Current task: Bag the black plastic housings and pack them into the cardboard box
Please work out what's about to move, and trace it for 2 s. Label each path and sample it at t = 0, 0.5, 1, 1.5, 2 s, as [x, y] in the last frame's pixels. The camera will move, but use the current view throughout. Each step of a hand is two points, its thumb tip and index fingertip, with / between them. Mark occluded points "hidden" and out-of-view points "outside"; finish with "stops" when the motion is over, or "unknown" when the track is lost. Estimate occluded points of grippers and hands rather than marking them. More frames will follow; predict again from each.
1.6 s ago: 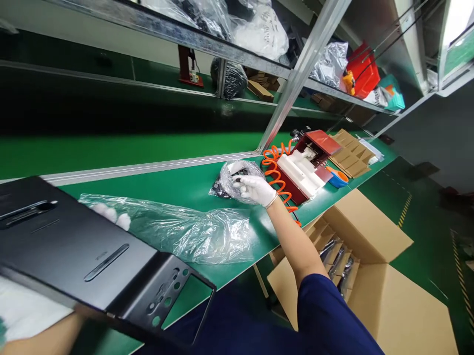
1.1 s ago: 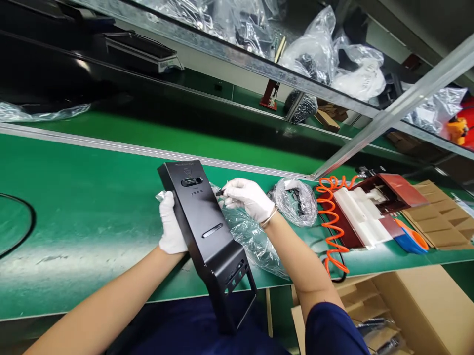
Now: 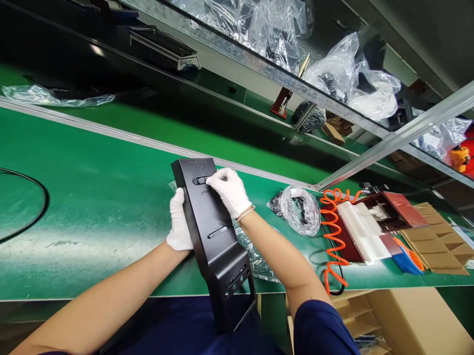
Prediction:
left hand: [182, 187]/[204, 181] [182, 188]/[201, 181] [186, 190]/[207, 185] [177, 189]/[202, 181] [171, 186]/[194, 178]
right hand: [207, 177]/[214, 180] [193, 176]/[198, 175] [191, 181]/[197, 177] [196, 172]/[198, 172] [185, 174]/[191, 172]

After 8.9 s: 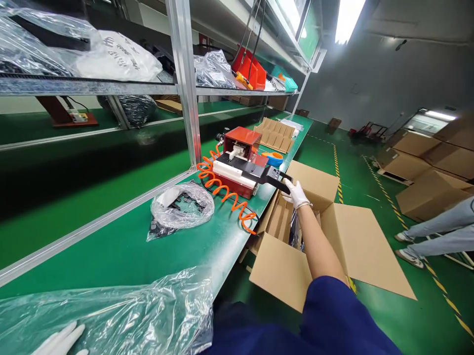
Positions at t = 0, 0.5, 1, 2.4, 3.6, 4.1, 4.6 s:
black plastic housing: [261, 174] [280, 180] [227, 221] outside outside hidden hidden
right hand: [286, 179]/[290, 179] [318, 185]/[322, 187] [277, 174]/[268, 143] outside/[15, 290] outside outside [98, 263]/[80, 247]

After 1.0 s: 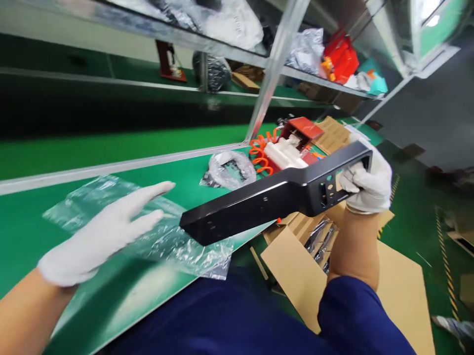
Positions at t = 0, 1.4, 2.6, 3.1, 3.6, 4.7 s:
black plastic housing: [274, 197] [79, 138] [59, 151] outside outside [180, 200]
left hand: [174, 218]/[178, 208] [126, 197]/[84, 174] outside/[58, 180] unknown
right hand: [350, 173]/[350, 140] [124, 190]/[138, 176] [120, 199]/[124, 179] [117, 260]/[84, 233] [185, 182]/[177, 166] [253, 182]/[259, 172]

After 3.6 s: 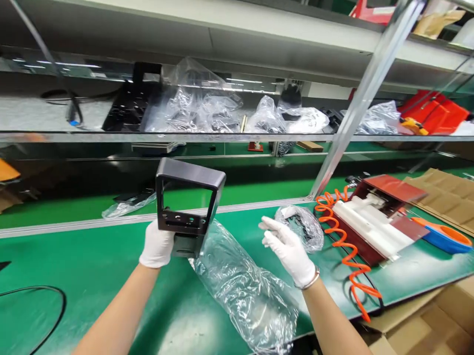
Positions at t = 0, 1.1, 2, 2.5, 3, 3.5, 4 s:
black plastic housing: [188, 212] [257, 250] [329, 261] [306, 262] [281, 264] [259, 270] [262, 270]
long clear plastic bag: [237, 281] [237, 281] [182, 240] [175, 242] [174, 241] [165, 248] [149, 268]
left hand: [178, 216]/[177, 221] [206, 232]/[212, 236] [185, 216]/[174, 213] [228, 254]/[226, 259] [227, 256]/[222, 266] [229, 249]/[227, 259] [231, 254]/[227, 263]
right hand: [266, 236]/[260, 220] [327, 248]/[333, 238] [399, 289]/[401, 285] [371, 282]/[372, 282] [341, 277]/[342, 278] [311, 275]/[316, 282] [314, 270]/[317, 276]

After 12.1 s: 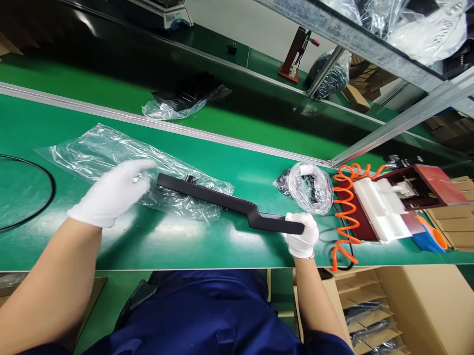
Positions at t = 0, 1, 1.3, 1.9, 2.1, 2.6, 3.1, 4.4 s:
black plastic housing: [230, 203] [229, 200] [228, 199] [301, 214] [281, 227] [256, 222] [250, 214] [241, 211]
long clear plastic bag: [137, 163] [137, 163] [137, 163] [157, 163] [151, 164] [154, 166] [153, 166] [155, 158]
left hand: [156, 176]/[160, 165] [221, 162]/[219, 148] [234, 170]/[231, 160] [222, 200]/[207, 198] [208, 191]/[205, 194] [218, 188]/[214, 191] [221, 190]/[219, 193] [203, 182]/[198, 190]
right hand: [285, 215]/[287, 221] [281, 233]/[271, 224] [281, 236]/[272, 227] [349, 260]/[355, 250] [336, 260]/[339, 252] [310, 244]/[312, 239] [300, 239]/[304, 235] [283, 245]/[287, 244]

